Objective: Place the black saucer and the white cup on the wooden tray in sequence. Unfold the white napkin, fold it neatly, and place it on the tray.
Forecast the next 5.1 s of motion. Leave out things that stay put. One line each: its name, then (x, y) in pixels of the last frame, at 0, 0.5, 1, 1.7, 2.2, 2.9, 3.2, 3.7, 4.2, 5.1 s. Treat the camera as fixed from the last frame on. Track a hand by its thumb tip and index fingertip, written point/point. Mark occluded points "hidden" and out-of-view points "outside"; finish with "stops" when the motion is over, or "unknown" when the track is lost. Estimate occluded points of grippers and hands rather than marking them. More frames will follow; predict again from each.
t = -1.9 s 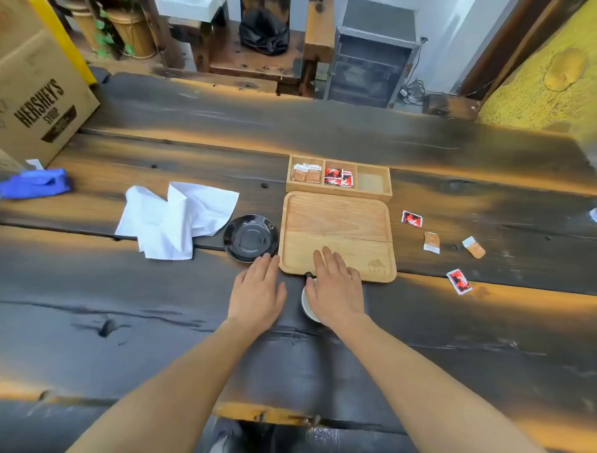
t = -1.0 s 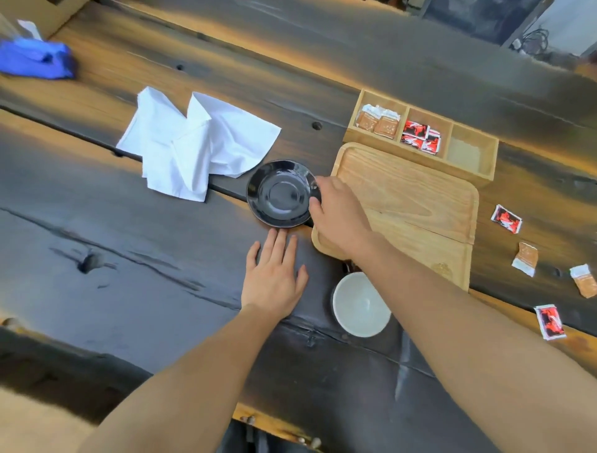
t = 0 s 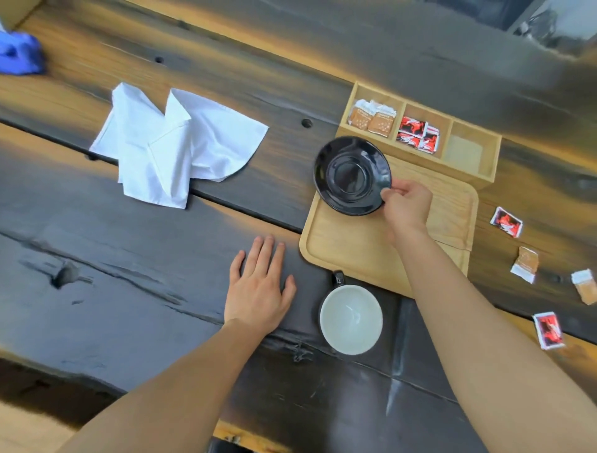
white cup with black handle: (351, 319) (351, 319) (352, 319) (379, 180) (370, 164) (371, 160) (369, 167) stops
white cloth napkin: (173, 143) (173, 143) (173, 143) (173, 143) (173, 143) (173, 143) (173, 143) (176, 142) (139, 132) (88, 34)
left hand: (287, 274)/(275, 244) (286, 274)/(275, 244) (286, 274)/(275, 244) (287, 273)/(275, 244) (286, 275)/(275, 245) (282, 273)/(278, 247) (177, 211)/(166, 204) (163, 143)/(162, 134) (43, 32)/(57, 45) unknown
right hand: (384, 192)/(385, 182) (385, 190)/(395, 189) (375, 326)/(366, 303) (397, 202)/(398, 186) (385, 186)/(387, 173) (354, 191)/(357, 178) (241, 187)/(238, 178) (231, 184)/(225, 181) (243, 159)/(247, 168) (574, 201)/(544, 231)

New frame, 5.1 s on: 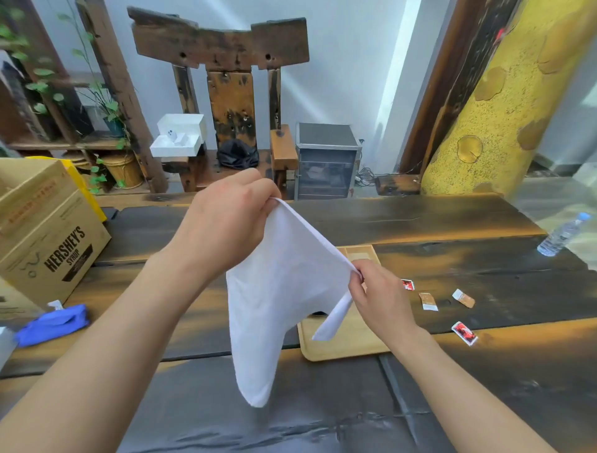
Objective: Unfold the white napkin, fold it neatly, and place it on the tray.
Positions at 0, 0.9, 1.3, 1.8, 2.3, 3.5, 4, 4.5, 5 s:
white cloth napkin: (275, 285) (373, 220) (366, 274) (361, 394) (374, 448) (357, 421) (359, 424) (358, 425) (350, 421)
left hand: (271, 194)/(275, 196) (278, 154)/(282, 155) (279, 277)/(283, 278) (282, 450)/outside outside (364, 450)/(347, 420) outside/(294, 422) (369, 423)/(350, 393) (341, 423)/(322, 401)
right hand: (358, 275)/(357, 283) (491, 163)/(477, 170) (465, 274)/(463, 286) (459, 413)/(472, 430) (458, 418)/(471, 435) (371, 444)/(367, 409) (415, 442)/(417, 409) (435, 424)/(440, 425) (398, 394)/(387, 393)

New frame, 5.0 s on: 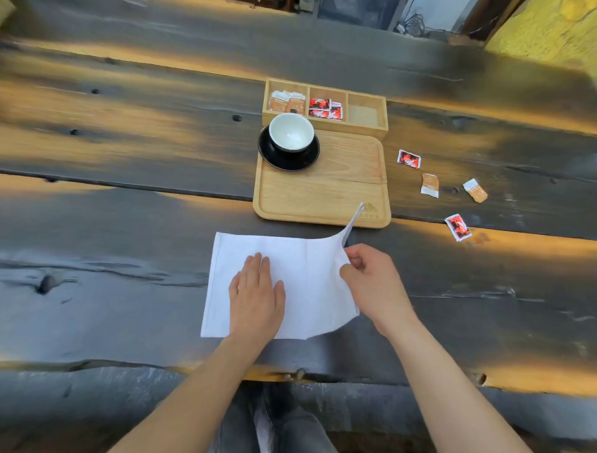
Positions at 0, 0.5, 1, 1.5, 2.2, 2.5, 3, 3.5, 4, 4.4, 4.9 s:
white cloth napkin: (284, 284) (260, 283) (256, 280) (261, 285) (259, 286) (258, 285) (274, 276) (289, 286) (291, 286) (288, 285) (258, 280)
left hand: (277, 284)/(263, 260) (200, 287)/(216, 275) (236, 275)/(225, 251) (247, 283)/(227, 253) (212, 285)/(212, 275) (212, 278)/(204, 261) (224, 270)/(228, 259) (245, 261)/(244, 262) (265, 276)/(254, 252) (296, 289)/(285, 258) (244, 292)/(247, 286)
right hand: (346, 269)/(333, 265) (223, 288)/(221, 286) (281, 284)/(279, 254) (290, 287)/(300, 257) (308, 280)/(306, 287) (310, 275)/(311, 269) (328, 274)/(323, 269) (340, 264)/(338, 259) (332, 267)/(333, 263) (330, 285)/(329, 290) (272, 281)/(274, 270)

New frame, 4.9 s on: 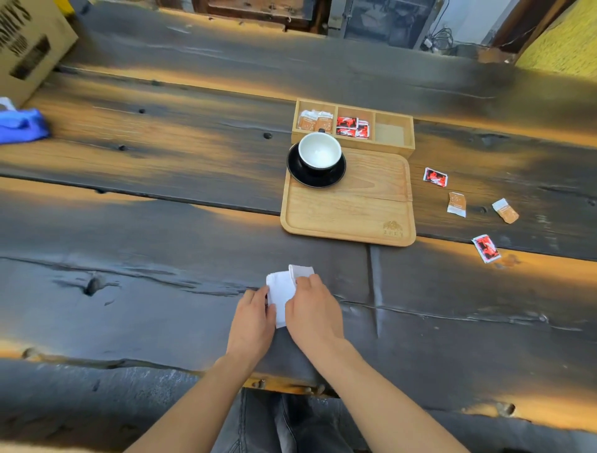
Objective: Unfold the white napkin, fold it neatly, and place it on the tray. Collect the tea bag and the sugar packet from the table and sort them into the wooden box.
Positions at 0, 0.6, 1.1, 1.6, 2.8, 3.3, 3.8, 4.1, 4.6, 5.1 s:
white cloth napkin: (285, 294) (295, 288) (293, 301) (298, 278) (316, 211) (314, 207) (306, 208) stops
brown and white sugar packet: (457, 204) (457, 204) (457, 204) (457, 204) (457, 204) (457, 204) (457, 204) (457, 204) (461, 207) (476, 210)
brown and white sugar packet: (506, 211) (506, 211) (506, 211) (506, 211) (506, 211) (506, 211) (506, 211) (506, 211) (500, 209) (480, 204)
left hand: (269, 304)/(272, 298) (296, 298)/(288, 267) (278, 297)/(281, 273) (283, 260)/(281, 262) (307, 209)/(307, 189) (321, 218)/(315, 199) (458, 206)/(445, 186) (470, 197)/(457, 201) (455, 201)/(454, 202) (476, 198)/(476, 200)
right hand: (297, 295)/(298, 285) (302, 302)/(299, 274) (313, 305)/(309, 283) (311, 278)/(313, 273) (327, 208)/(330, 188) (333, 219)/(339, 192) (498, 214)/(502, 192) (530, 210)/(526, 207) (507, 210)/(507, 213) (488, 208)/(488, 204)

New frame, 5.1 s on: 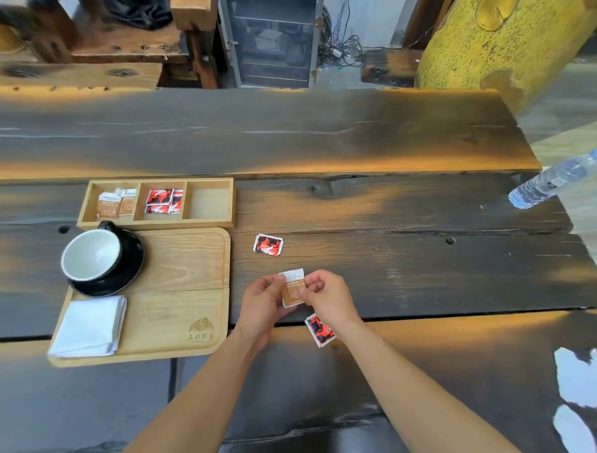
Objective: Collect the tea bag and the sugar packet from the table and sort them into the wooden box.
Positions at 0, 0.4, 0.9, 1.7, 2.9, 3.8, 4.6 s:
brown and white sugar packet: (287, 295) (273, 301) (254, 307) (216, 306) (111, 291) (114, 202) hidden
brown and white sugar packet: (293, 287) (271, 299) (251, 305) (212, 303) (107, 286) (114, 201) hidden
red tea bag packet: (320, 330) (319, 328) (309, 315) (266, 245) (147, 278) (149, 201) (148, 208)
red tea bag packet: (268, 245) (268, 245) (268, 245) (263, 249) (155, 279) (149, 203) hidden
left hand: (285, 281)/(289, 281) (271, 299)/(268, 290) (251, 306)/(245, 295) (209, 304)/(203, 290) (99, 293)/(102, 281) (97, 202)/(114, 195) (102, 202)/(112, 194)
right hand: (300, 291)/(302, 285) (323, 318)/(333, 314) (316, 316)/(318, 310) (265, 246)/(271, 229) (137, 284)/(145, 273) (153, 207)/(150, 201) (155, 199)/(157, 180)

